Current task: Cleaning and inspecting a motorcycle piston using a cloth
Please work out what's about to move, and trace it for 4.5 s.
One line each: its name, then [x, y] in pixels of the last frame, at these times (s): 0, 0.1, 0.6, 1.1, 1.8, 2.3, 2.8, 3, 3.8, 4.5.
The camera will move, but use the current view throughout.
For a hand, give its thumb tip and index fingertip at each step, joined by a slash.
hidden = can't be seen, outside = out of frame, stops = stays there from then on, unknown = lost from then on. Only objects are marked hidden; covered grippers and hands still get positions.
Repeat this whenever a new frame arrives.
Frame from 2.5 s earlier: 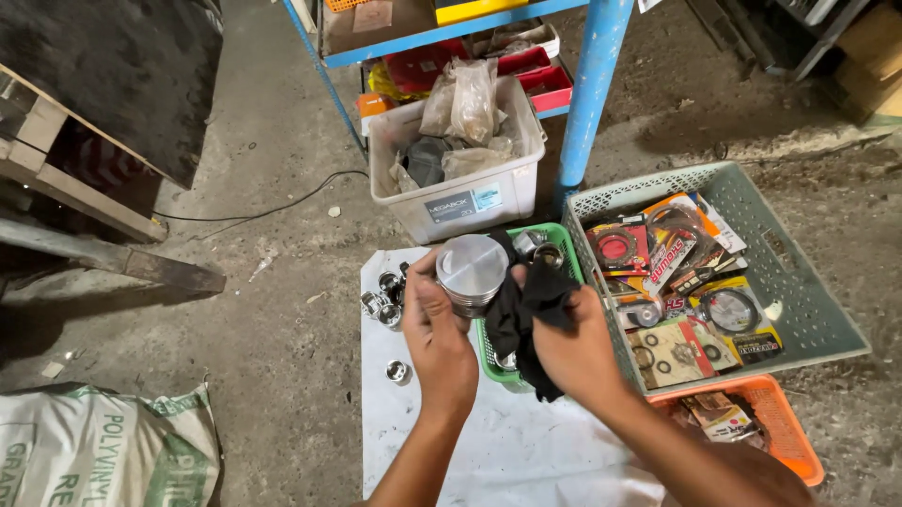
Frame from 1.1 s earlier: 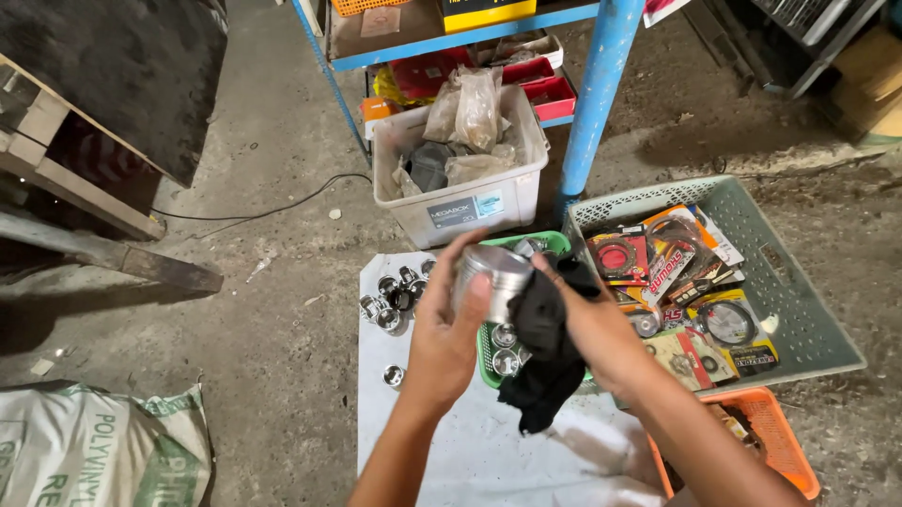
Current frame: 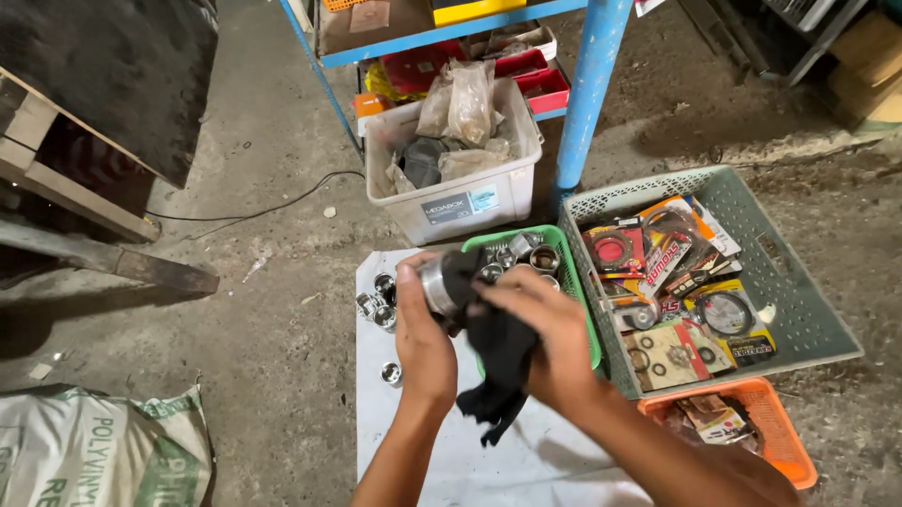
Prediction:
silver motorcycle piston: [443, 287] [466, 298] [492, 310] [454, 299] [437, 286] [446, 289] [443, 289] [437, 286] [443, 284] [445, 292]
black cloth: [496, 345] [513, 340] [533, 316] [512, 343] [504, 351] [509, 344] [516, 340] [509, 350] [494, 336] [498, 336]
left hand: [403, 273]/[449, 255] [423, 276]/[470, 269] [462, 282]/[497, 287] [418, 277]/[460, 268] [396, 271]/[442, 263] [403, 278]/[440, 257] [403, 273]/[441, 256] [393, 267]/[430, 253] [410, 265]/[449, 261] [414, 283]/[444, 271]
right hand: [470, 316]/[472, 298] [498, 287]/[491, 281] [513, 271]/[504, 255] [486, 308]/[481, 288] [485, 324]/[468, 298] [490, 318]/[481, 301] [493, 314]/[488, 313] [486, 328]/[479, 321] [489, 342]/[468, 310] [468, 316]/[465, 270]

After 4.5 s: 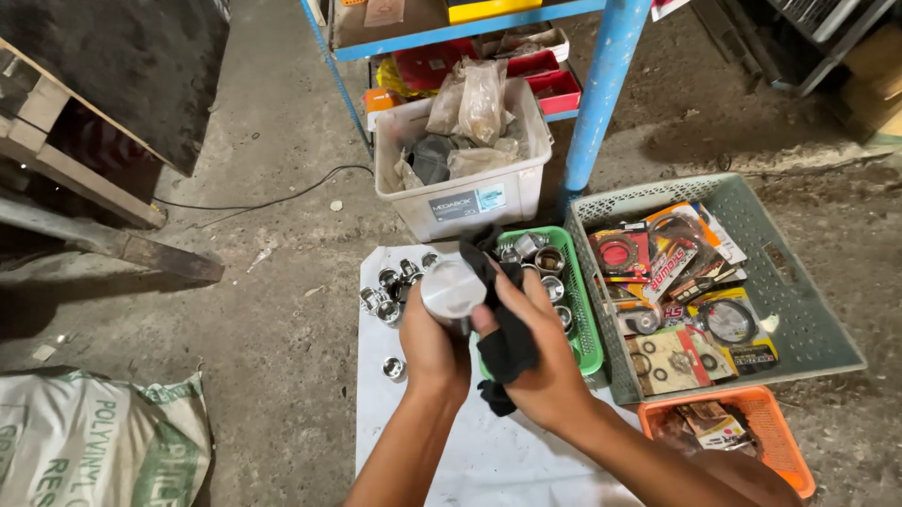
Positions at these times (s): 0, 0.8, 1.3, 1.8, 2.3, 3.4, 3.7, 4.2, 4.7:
silver motorcycle piston: [452, 290] [493, 269] [452, 254] [469, 273] [468, 266] [485, 271] [485, 273] [458, 263] [551, 315]
black cloth: [505, 335] [547, 278] [502, 273] [527, 304] [530, 272] [530, 357] [541, 334] [518, 311] [555, 258]
left hand: [422, 280]/[452, 270] [514, 288]/[489, 241] [474, 277]/[453, 240] [466, 279]/[472, 239] [435, 267]/[475, 263] [505, 305]/[464, 234] [483, 292]/[450, 236] [510, 298]/[436, 237] [573, 362]/[538, 274]
right hand: [476, 314]/[474, 268] [549, 266]/[556, 255] [499, 311]/[492, 300] [532, 300]/[522, 297] [535, 286]/[534, 274] [513, 335]/[500, 289] [529, 320]/[516, 284] [531, 286]/[519, 226] [568, 229]/[557, 233]

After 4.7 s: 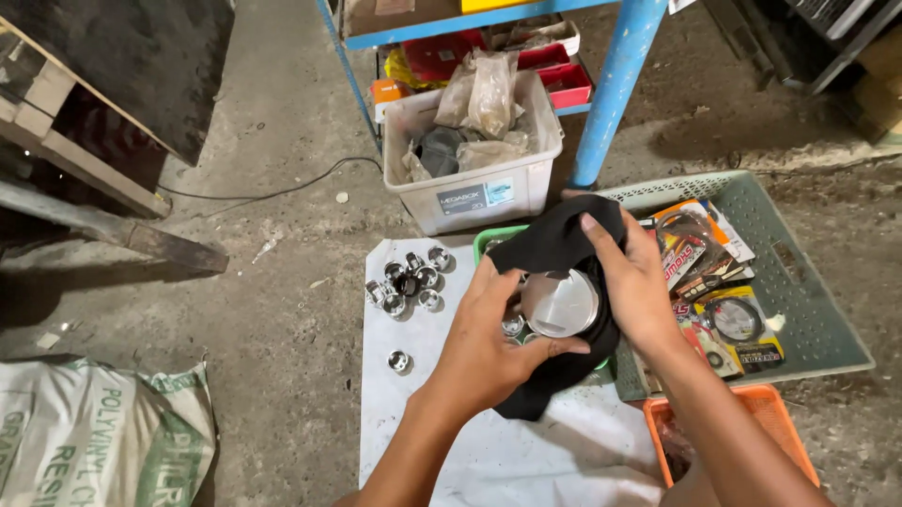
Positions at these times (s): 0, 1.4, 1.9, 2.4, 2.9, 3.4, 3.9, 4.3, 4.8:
silver motorcycle piston: [560, 303] [554, 271] [558, 271] [562, 272] [528, 257] [549, 269] [506, 257] [553, 269] [462, 231]
black cloth: [564, 246] [588, 250] [584, 246] [585, 253] [569, 266] [594, 254] [551, 266] [591, 269] [545, 273]
left hand: [582, 349]/[548, 261] [563, 302]/[537, 254] [569, 312]/[535, 255] [562, 307]/[542, 267] [536, 296]/[509, 240] [558, 305]/[533, 247] [519, 296]/[488, 240] [550, 305]/[523, 232] [481, 257]/[442, 208]
right hand: [578, 216]/[566, 220] [606, 247]/[576, 232] [592, 252]/[573, 235] [584, 251]/[552, 241] [588, 257]/[554, 238] [617, 239]/[571, 225] [576, 262]/[535, 248] [607, 249]/[564, 236] [573, 240]/[561, 242]

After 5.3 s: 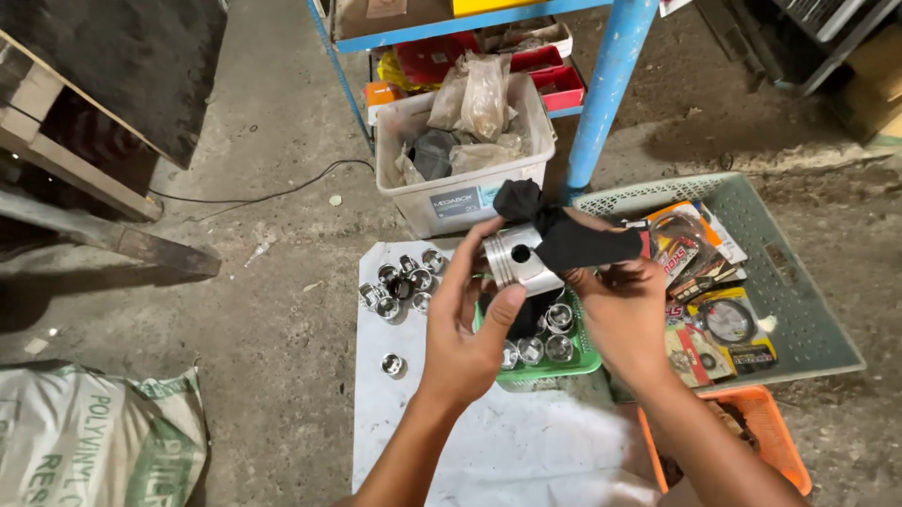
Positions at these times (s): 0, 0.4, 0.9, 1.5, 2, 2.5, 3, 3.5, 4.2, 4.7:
silver motorcycle piston: [519, 261] [488, 256] [505, 262] [466, 246] [480, 265] [485, 266] [446, 243] [450, 246] [484, 281] [480, 258]
black cloth: [567, 246] [536, 243] [561, 243] [570, 283] [526, 267] [534, 292] [569, 233] [503, 316] [532, 296] [559, 280]
left hand: [528, 285]/[499, 214] [501, 284]/[465, 217] [510, 297]/[489, 230] [473, 268]/[461, 210] [461, 260]/[479, 220] [496, 272]/[504, 231] [451, 245]/[445, 201] [504, 288]/[460, 219] [527, 328]/[494, 245] [518, 310]/[450, 237]
right hand: [548, 262]/[558, 241] [513, 328]/[516, 270] [525, 317]/[544, 309] [591, 311]/[588, 280] [531, 296]/[534, 265] [537, 304]/[522, 263] [576, 227]/[600, 189] [543, 303]/[511, 258] [559, 295]/[541, 267] [542, 301]/[531, 277]

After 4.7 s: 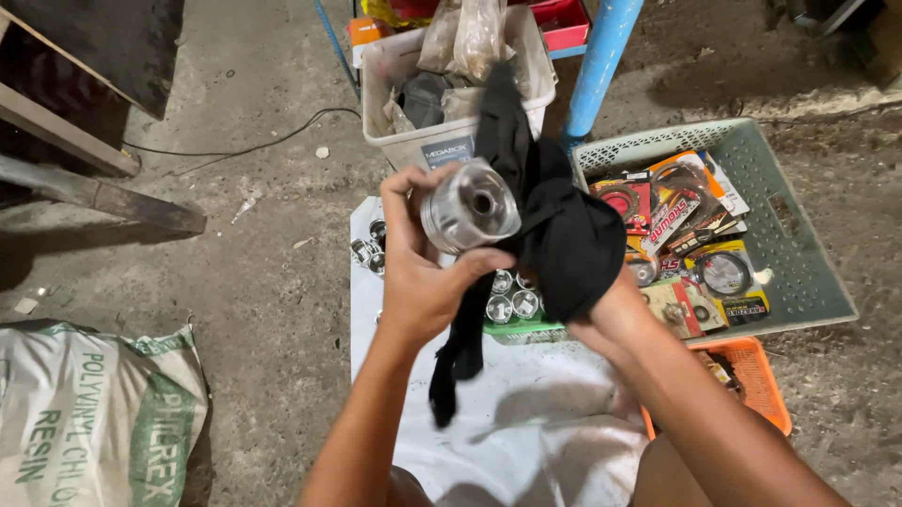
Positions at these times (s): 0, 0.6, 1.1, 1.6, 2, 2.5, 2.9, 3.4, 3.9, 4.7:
silver motorcycle piston: [469, 207] [445, 174] [489, 214] [484, 204] [500, 219] [492, 202] [521, 207] [554, 227] [516, 208] [520, 222]
black cloth: [557, 232] [527, 252] [550, 232] [528, 250] [563, 224] [553, 229] [559, 243] [558, 169] [540, 255] [558, 226]
left hand: [510, 264]/[435, 184] [495, 220]/[452, 160] [484, 232]/[485, 177] [464, 212]/[473, 178] [475, 208]/[501, 182] [496, 217]/[460, 167] [544, 241]/[486, 169] [587, 317]/[539, 184] [522, 256]/[499, 165] [562, 268]/[517, 174]
right hand: [538, 254]/[526, 229] [520, 273]/[525, 247] [531, 246]/[548, 224] [512, 260]/[514, 223] [536, 210]/[546, 218] [535, 259]/[539, 163] [509, 255]/[550, 155] [541, 252]/[548, 158] [552, 270]/[549, 187] [576, 213]/[566, 166]

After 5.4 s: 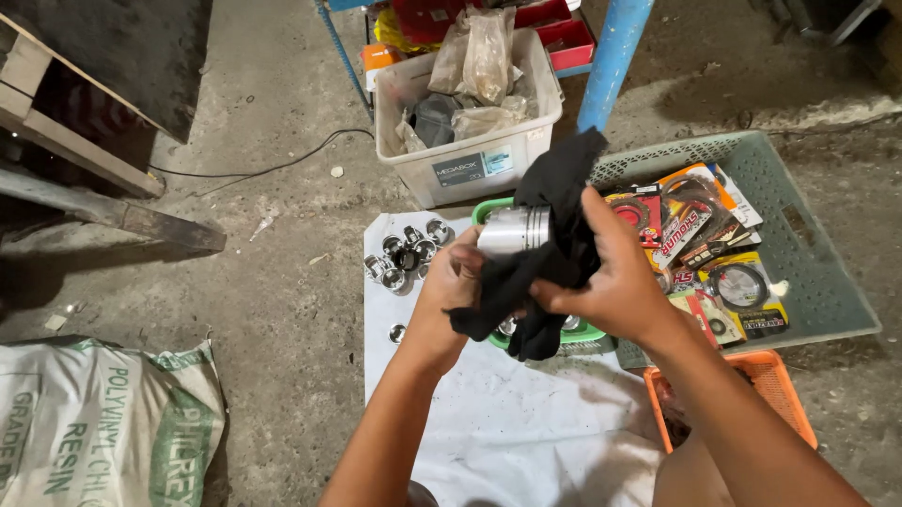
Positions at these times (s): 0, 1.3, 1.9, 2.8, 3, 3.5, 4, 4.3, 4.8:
silver motorcycle piston: [516, 232] [540, 227] [531, 229] [531, 229] [540, 217] [538, 219] [526, 230] [534, 222] [542, 221]
black cloth: [555, 246] [564, 268] [561, 258] [562, 275] [565, 266] [576, 261] [550, 261] [564, 263] [564, 266]
left hand: [461, 243]/[520, 236] [544, 263]/[523, 180] [516, 252]/[515, 219] [541, 265]/[528, 188] [527, 251]/[504, 180] [553, 273]/[524, 185] [499, 226]/[516, 231] [551, 261]/[524, 192] [530, 245]/[529, 227]
right hand: [527, 292]/[545, 204] [576, 233]/[563, 194] [541, 263]/[559, 195] [568, 218]/[553, 194] [575, 221]/[564, 191] [594, 214]/[571, 202] [545, 262]/[554, 200] [577, 218]/[564, 190] [571, 218]/[559, 207]

